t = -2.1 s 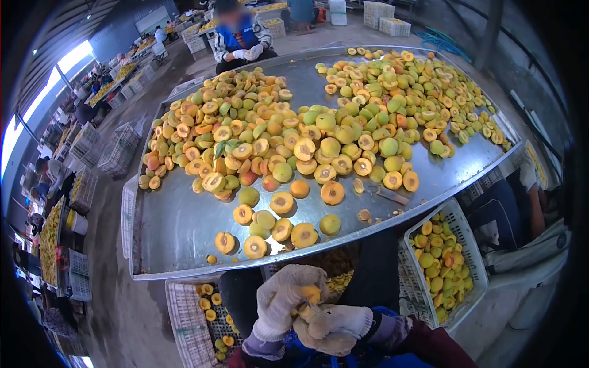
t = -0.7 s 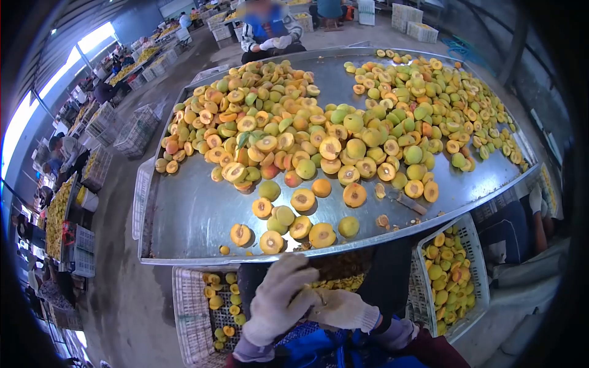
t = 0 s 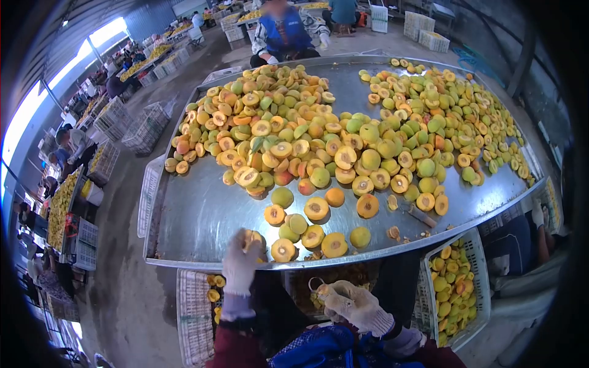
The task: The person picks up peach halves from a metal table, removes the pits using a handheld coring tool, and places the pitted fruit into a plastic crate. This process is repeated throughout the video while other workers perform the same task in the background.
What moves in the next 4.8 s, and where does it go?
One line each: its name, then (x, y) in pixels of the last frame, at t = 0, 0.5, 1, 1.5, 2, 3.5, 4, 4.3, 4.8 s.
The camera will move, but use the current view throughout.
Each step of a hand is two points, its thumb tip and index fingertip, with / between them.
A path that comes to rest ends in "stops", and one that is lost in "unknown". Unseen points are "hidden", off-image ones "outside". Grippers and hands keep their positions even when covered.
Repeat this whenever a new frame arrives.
metal loop coring tool: (319, 287) (316, 283) (337, 284) (309, 304) (315, 311) (339, 316) (348, 318) (342, 320) (332, 325)
yellow peach half: (254, 242) (272, 258) (309, 292) (289, 296) (307, 303) (348, 303) (364, 308) (357, 305) (347, 300)
left hand: (260, 244)/(250, 236) (280, 266)/(272, 246) (316, 295)/(306, 276) (265, 287)/(284, 269) (287, 307)/(298, 278) (339, 301)/(334, 279) (349, 307)/(355, 293) (358, 310)/(358, 293) (336, 276)/(355, 276)
right hand: (324, 301)/(325, 296) (318, 303)/(319, 289) (320, 295)/(334, 281) (303, 325)/(316, 302) (308, 332)/(315, 312) (327, 338)/(324, 336) (357, 337)/(342, 340) (350, 337)/(339, 344) (336, 348)/(326, 350)

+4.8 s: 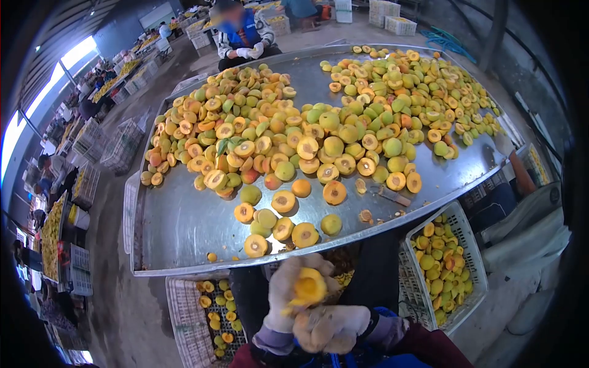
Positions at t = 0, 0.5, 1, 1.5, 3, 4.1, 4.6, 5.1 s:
metal loop coring tool: (300, 313) (316, 279) (306, 281) (299, 283) (317, 298) (312, 279) (304, 277) (310, 280)
yellow peach half: (255, 246) (255, 246) (263, 244) (285, 265) (323, 278) hidden hidden hidden
yellow-green peach half: (260, 229) (260, 229) (260, 229) (260, 229) (260, 229) (266, 222) (284, 264) (291, 265)
left hand: (295, 263)/(318, 262) (219, 273)/(223, 268) (268, 247)/(252, 235) (263, 260)/(281, 248) (322, 275)/(323, 262) (271, 229)/(253, 212) (257, 243)/(288, 242) (260, 252)/(293, 244)
right hand: (307, 336)/(299, 339) (319, 304)/(316, 307) (304, 302)/(308, 302) (294, 302)/(297, 286) (319, 318)/(315, 321) (311, 298)/(316, 299) (300, 296)/(306, 287) (305, 296)/(312, 283)

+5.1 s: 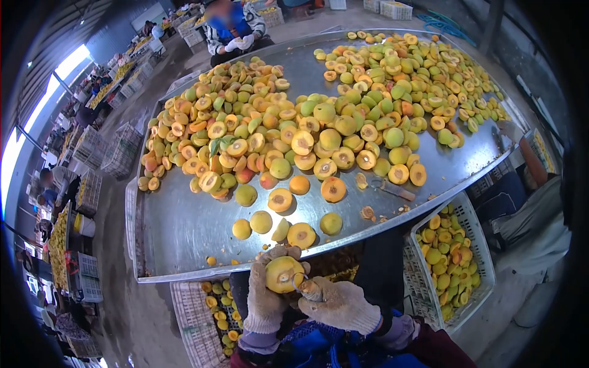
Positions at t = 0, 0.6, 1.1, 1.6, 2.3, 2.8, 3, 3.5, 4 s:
metal loop coring tool: (306, 287) (308, 294) (320, 296) (328, 296) (325, 301) (324, 306) (323, 308) (308, 325) (315, 296)
yellow-green peach half: (284, 274) (294, 281) (309, 278) (320, 289) (321, 295) (317, 296) (330, 293) (308, 290) (212, 299)
left hand: (249, 263)/(286, 251) (276, 287)/(284, 262) (305, 287)/(303, 258) (323, 296)/(316, 260) (339, 283)/(332, 262) (333, 293)/(336, 271) (315, 289)/(328, 274) (287, 269)/(318, 265) (211, 292)/(208, 283)
right hand: (301, 304)/(308, 291) (303, 318)/(302, 311) (314, 317)/(317, 322) (318, 316)/(321, 325) (331, 327)/(326, 333) (338, 328)/(330, 333) (334, 331)/(324, 338) (319, 336)/(310, 342) (319, 320)/(314, 322)

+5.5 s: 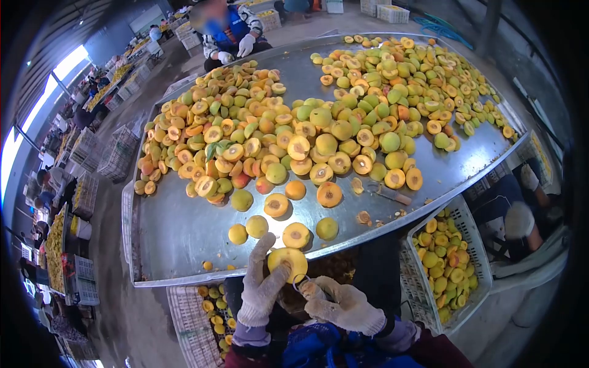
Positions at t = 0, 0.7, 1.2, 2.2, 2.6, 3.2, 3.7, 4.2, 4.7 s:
metal loop coring tool: (305, 286) (305, 303) (311, 308) (342, 304) (358, 308) (349, 295) (321, 308) (328, 312) (316, 310)
yellow peach half: (287, 264) (293, 293) (302, 304) (350, 297) (367, 298) (319, 299) (317, 299) (327, 299) (300, 292)
left hand: (281, 263)/(275, 244) (264, 286)/(285, 264) (280, 314)/(291, 275) (332, 306)/(335, 272) (355, 289)/(354, 269) (328, 297)/(323, 276) (291, 302)/(300, 273) (323, 311)/(308, 272) (335, 297)/(336, 282)
right hand: (307, 306)/(307, 291) (298, 323)/(313, 305) (301, 327)/(315, 312) (332, 328)/(334, 319) (353, 325)/(350, 330) (343, 318)/(341, 310) (308, 325)/(317, 315) (322, 327)/(323, 340) (329, 320)/(327, 335)

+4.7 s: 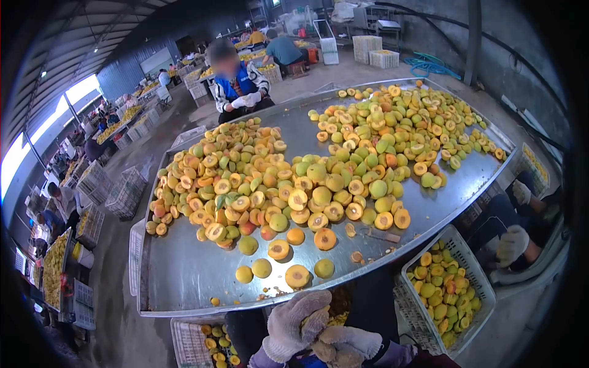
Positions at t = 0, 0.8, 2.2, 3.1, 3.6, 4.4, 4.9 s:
metal loop coring tool: (311, 327) (294, 323) (289, 319) (266, 338) (275, 328) (288, 311) (291, 312)
yellow peach half: (297, 309) (272, 306) (202, 332) hidden hidden hidden hidden
yellow-green peach half: (261, 268) (261, 268) (261, 268) (261, 268) (263, 268) (271, 288) (284, 309)
left hand: (325, 312)/(326, 300) (244, 294)/(273, 287) (206, 327)/(205, 318) (237, 335)/(224, 312) (274, 276)/(264, 265) (243, 276)/(265, 272) (255, 288)/(286, 289)
right hand: (322, 334)/(321, 348) (300, 337)/(309, 352) (288, 332)/(294, 330) (274, 347)/(276, 355) (294, 319)/(295, 314) (287, 326)/(295, 316) (287, 328)/(301, 314)

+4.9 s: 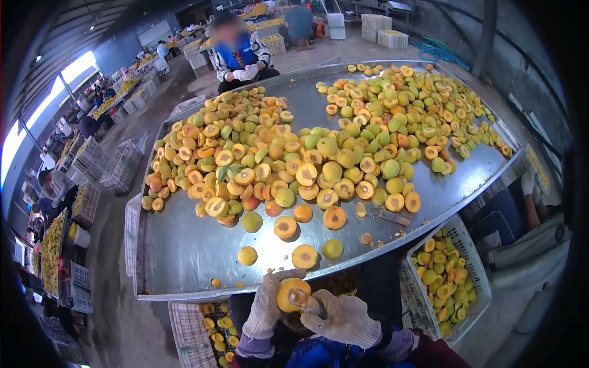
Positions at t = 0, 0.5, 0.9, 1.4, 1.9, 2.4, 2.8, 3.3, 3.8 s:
metal loop coring tool: (305, 301) (309, 313) (309, 313) (309, 315) (318, 313) hidden hidden hidden (317, 319)
yellow-green peach half: (293, 294) (297, 309) (295, 309) (298, 310) (304, 302) (307, 301) (310, 300) (319, 294) (318, 306)
left hand: (267, 275)/(298, 274) (279, 282)/(306, 288) (271, 282)/(307, 287) (290, 283)/(309, 290) (309, 297)/(302, 279) (319, 286)/(316, 271) (329, 293)/(322, 277) (335, 296)/(321, 273) (318, 300)/(323, 285)
right hand: (301, 319)/(315, 302) (304, 330)/(317, 314) (301, 331)/(315, 316) (302, 331)/(314, 317) (307, 331)/(308, 332) (316, 324)/(313, 329) (320, 326)/(318, 333) (320, 325)/(317, 330) (315, 337)/(312, 344)

